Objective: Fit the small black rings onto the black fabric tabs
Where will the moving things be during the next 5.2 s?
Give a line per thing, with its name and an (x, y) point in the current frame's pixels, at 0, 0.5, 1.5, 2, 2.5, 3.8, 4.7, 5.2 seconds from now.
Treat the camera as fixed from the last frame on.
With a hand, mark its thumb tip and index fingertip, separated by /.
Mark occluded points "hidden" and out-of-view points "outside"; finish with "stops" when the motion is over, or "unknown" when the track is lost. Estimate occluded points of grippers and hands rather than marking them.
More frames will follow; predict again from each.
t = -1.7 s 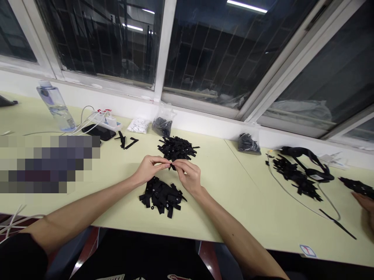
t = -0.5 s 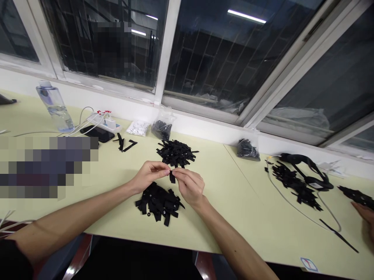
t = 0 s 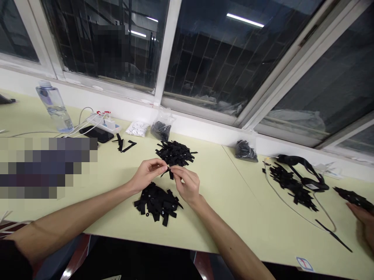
black fabric tab: (169, 171) (167, 168) (170, 169) (171, 173) (171, 174) (168, 173) (185, 143) hidden
right hand: (176, 174)/(170, 173) (172, 168)/(173, 166) (178, 170)/(171, 169) (176, 173)/(170, 173) (176, 173)/(170, 173) (173, 174)/(169, 173) (186, 146)/(183, 151) (173, 176)/(172, 178)

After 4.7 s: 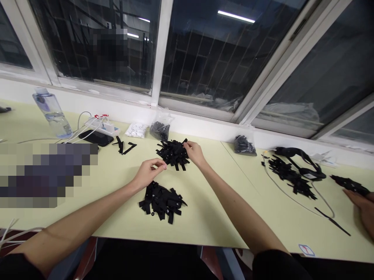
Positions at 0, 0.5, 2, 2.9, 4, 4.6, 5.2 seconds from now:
left hand: (166, 166)/(167, 167) (165, 166)/(166, 167) (171, 174)/(172, 177) (168, 171)/(173, 172) (169, 173)/(173, 172) (167, 175)/(170, 177) (166, 173)/(169, 177)
right hand: (185, 145)/(183, 150) (175, 175)/(174, 177) (178, 166)/(178, 168) (175, 172)/(172, 170) (172, 176)/(168, 175) (169, 177)/(170, 180) (169, 174)/(169, 175)

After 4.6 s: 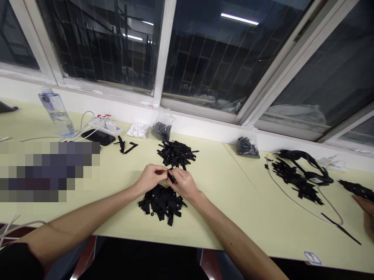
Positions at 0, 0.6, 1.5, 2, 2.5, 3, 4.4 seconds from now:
black fabric tab: (171, 177) (171, 174) (167, 176) (167, 175) (173, 172) (173, 172) (165, 166)
left hand: (167, 175)/(171, 177) (167, 173)/(170, 177) (166, 173)/(167, 172) (166, 171)/(168, 170) (167, 172)/(168, 173) (167, 171)/(169, 173) (163, 159)/(164, 163)
right hand: (169, 177)/(170, 180) (169, 174)/(169, 175) (172, 171)/(169, 171) (170, 172)/(169, 174) (174, 168)/(172, 169) (171, 170)/(170, 169) (168, 173)/(168, 176)

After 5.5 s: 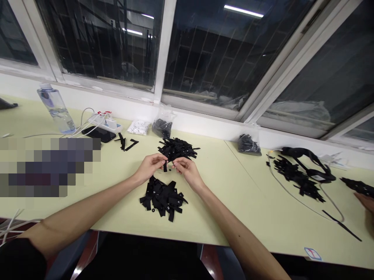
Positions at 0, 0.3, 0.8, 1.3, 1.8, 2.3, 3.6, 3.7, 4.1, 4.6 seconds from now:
black fabric tab: (165, 166) (165, 165) (167, 169) (169, 172) (169, 173) (170, 174) (176, 167) (176, 167) (175, 168) (172, 168)
left hand: (167, 162)/(168, 160) (169, 165)/(170, 159) (170, 169)/(171, 160) (170, 171)/(175, 163) (171, 172)/(176, 164) (172, 174)/(177, 165) (168, 166)/(170, 168) (168, 166)/(170, 167) (169, 171)/(169, 172) (170, 165)/(170, 166)

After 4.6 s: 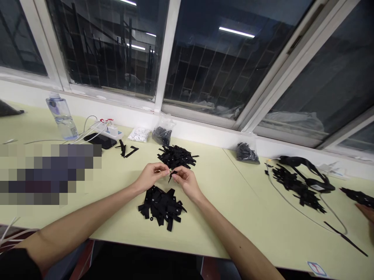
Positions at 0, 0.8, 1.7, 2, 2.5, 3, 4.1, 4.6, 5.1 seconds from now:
black fabric tab: (171, 176) (172, 174) (172, 181) (172, 181) (183, 162) (187, 154) hidden hidden hidden
left hand: (169, 172)/(169, 173) (171, 175)/(172, 174) (171, 176)/(171, 174) (170, 176)/(170, 174) (166, 165)/(167, 160) (161, 161)/(161, 156) (169, 173)/(172, 170) (171, 177)/(171, 174) (168, 173)/(170, 174)
right hand: (172, 176)/(173, 174) (177, 177)/(171, 176) (174, 176)/(171, 176) (173, 177)/(171, 178) (182, 160)/(180, 161) (186, 153)/(183, 155) (178, 175)/(180, 174) (170, 173)/(172, 174) (174, 170)/(175, 171)

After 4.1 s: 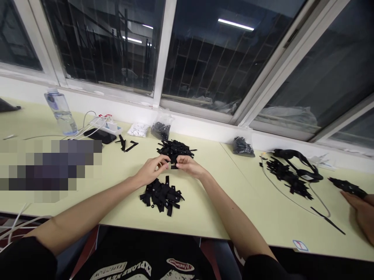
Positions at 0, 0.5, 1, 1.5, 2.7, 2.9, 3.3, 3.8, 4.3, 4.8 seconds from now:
black fabric tab: (174, 165) (169, 167) (169, 164) (168, 165) (165, 165) (164, 166) (165, 165) (164, 165) (163, 162) (164, 165)
left hand: (168, 165)/(171, 162) (170, 169)/(170, 166) (167, 166)/(169, 167) (168, 169)/(168, 168) (165, 165)/(165, 166) stops
right hand: (176, 168)/(178, 166) (169, 165)/(171, 167) (172, 163)/(174, 164) (173, 160)/(170, 160) (167, 166)/(166, 165) (167, 166)/(165, 166) (168, 167)/(165, 165) (167, 168)/(164, 166) (165, 166)/(162, 165) (170, 169)/(167, 170)

